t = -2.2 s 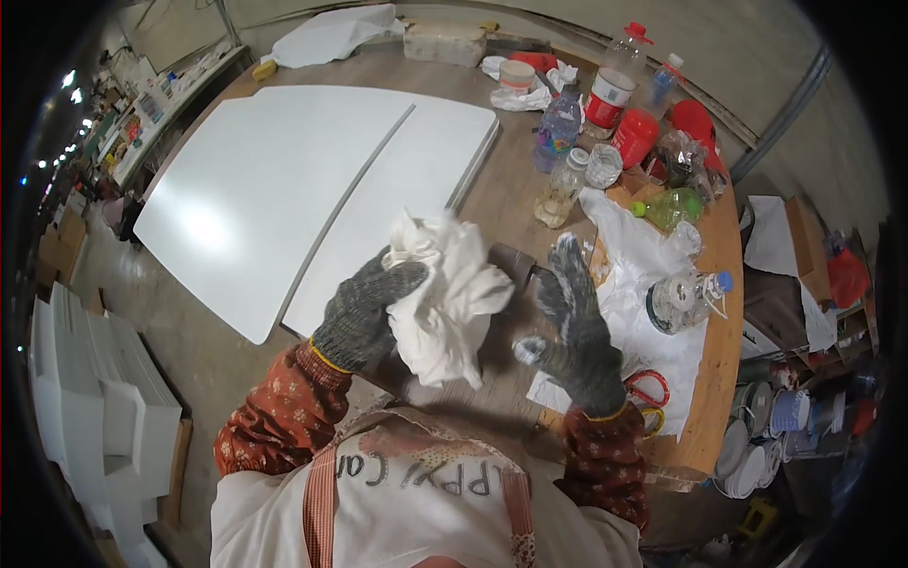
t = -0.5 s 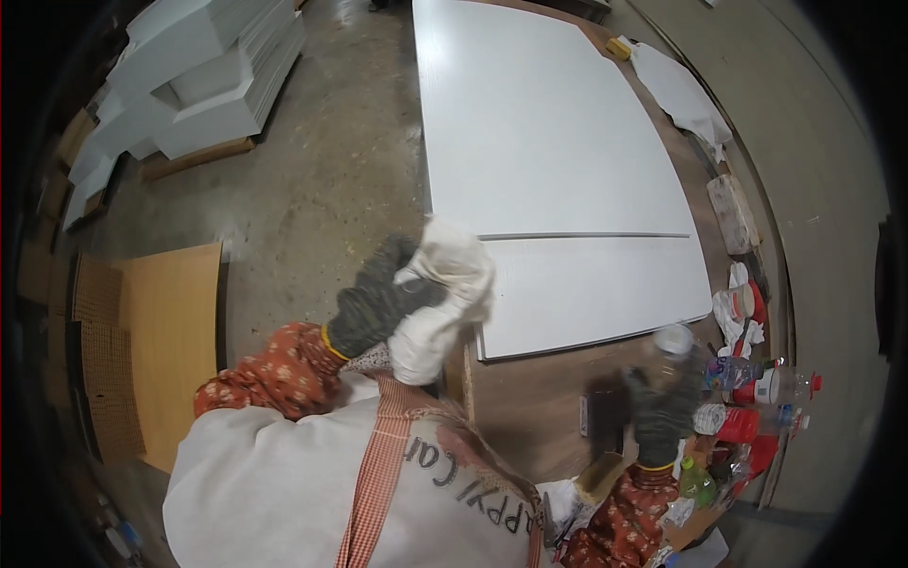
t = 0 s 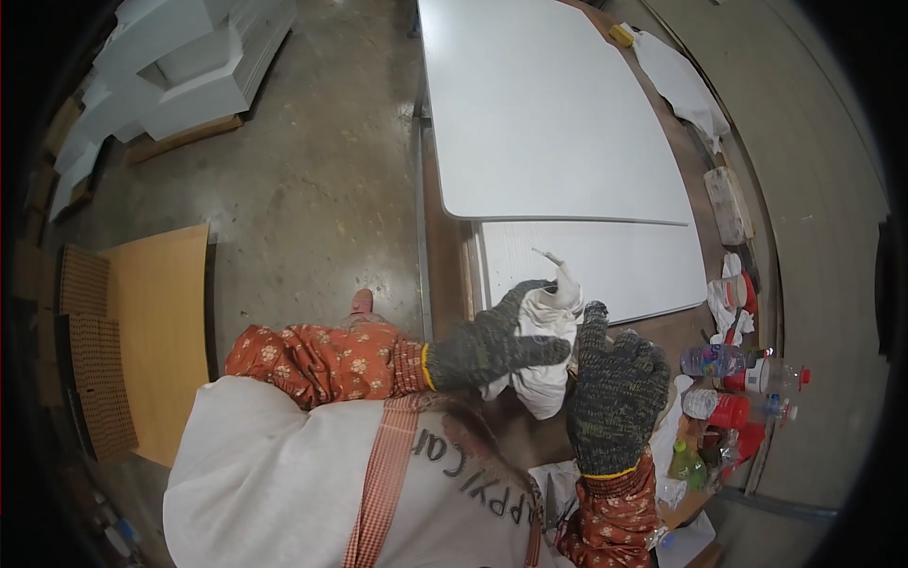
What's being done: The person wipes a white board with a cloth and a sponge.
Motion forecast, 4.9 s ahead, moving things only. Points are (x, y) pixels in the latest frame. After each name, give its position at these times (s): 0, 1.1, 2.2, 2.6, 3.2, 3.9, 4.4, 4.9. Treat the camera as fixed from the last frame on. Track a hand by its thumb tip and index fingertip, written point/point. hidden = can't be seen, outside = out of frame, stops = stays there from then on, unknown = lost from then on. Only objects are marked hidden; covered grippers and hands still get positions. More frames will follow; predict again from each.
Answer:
crumpled white cloth: (546, 341) (437, 188) (423, 195) (420, 203) (376, 134) (429, 190) (439, 185) (446, 158)
left hand: (564, 354)/(549, 289) (429, 201)/(457, 187) (410, 212)/(444, 205) (410, 226)/(446, 214) (371, 161)/(363, 131) (427, 202)/(458, 183) (437, 205)/(469, 187) (447, 202)/(471, 178)
right hand: (598, 368)/(605, 312) (692, 404)/(704, 405) (548, 159)/(574, 146) (548, 159)/(574, 145) (554, 165)/(576, 154) (557, 171)/(576, 160) (563, 177)/(581, 166) (566, 194)/(582, 174)

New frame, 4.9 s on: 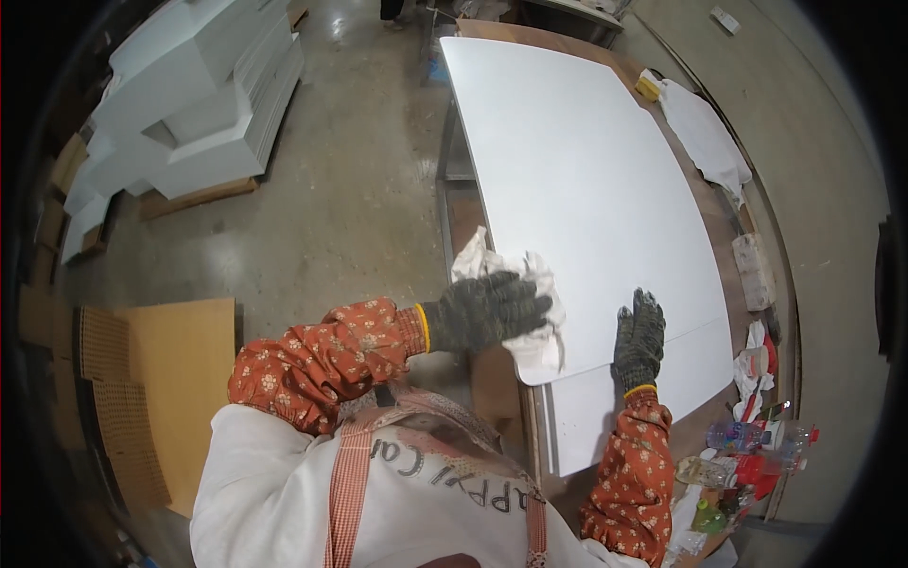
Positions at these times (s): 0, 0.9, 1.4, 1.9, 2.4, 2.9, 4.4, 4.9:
crumpled white cloth: (514, 295) (440, 73) (434, 29) (571, 112) (595, 324) (707, 417) (671, 352) (711, 275)
left hand: (515, 342)/(540, 321) (425, 82)/(451, 69) (419, 38)/(420, 27) (535, 81)/(575, 81) (512, 69)/(521, 65) (497, 59)/(499, 52) (447, 43)/(438, 55) (433, 69)/(442, 65)
right hand: (624, 314)/(640, 290) (619, 352)/(636, 329) (629, 307)/(649, 292) (571, 101)/(621, 125) (577, 316)/(612, 318) (699, 420)/(723, 434) (655, 346)/(688, 351) (709, 276)/(724, 273)

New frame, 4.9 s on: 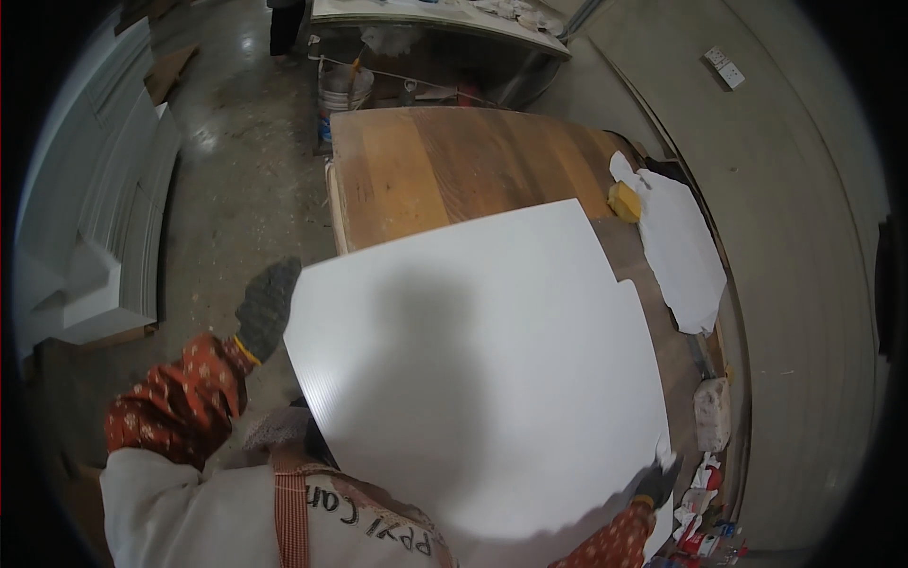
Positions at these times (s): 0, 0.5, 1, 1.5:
crumpled white cloth: (664, 461) (532, 204) (412, 304) outside
left hand: (283, 287)/(295, 266) (298, 307)/(313, 300) (247, 304)/(249, 272) (347, 472)/(373, 469)
right hand: (662, 464)/(679, 456) (496, 190)/(508, 176) (362, 325)/(348, 290) outside

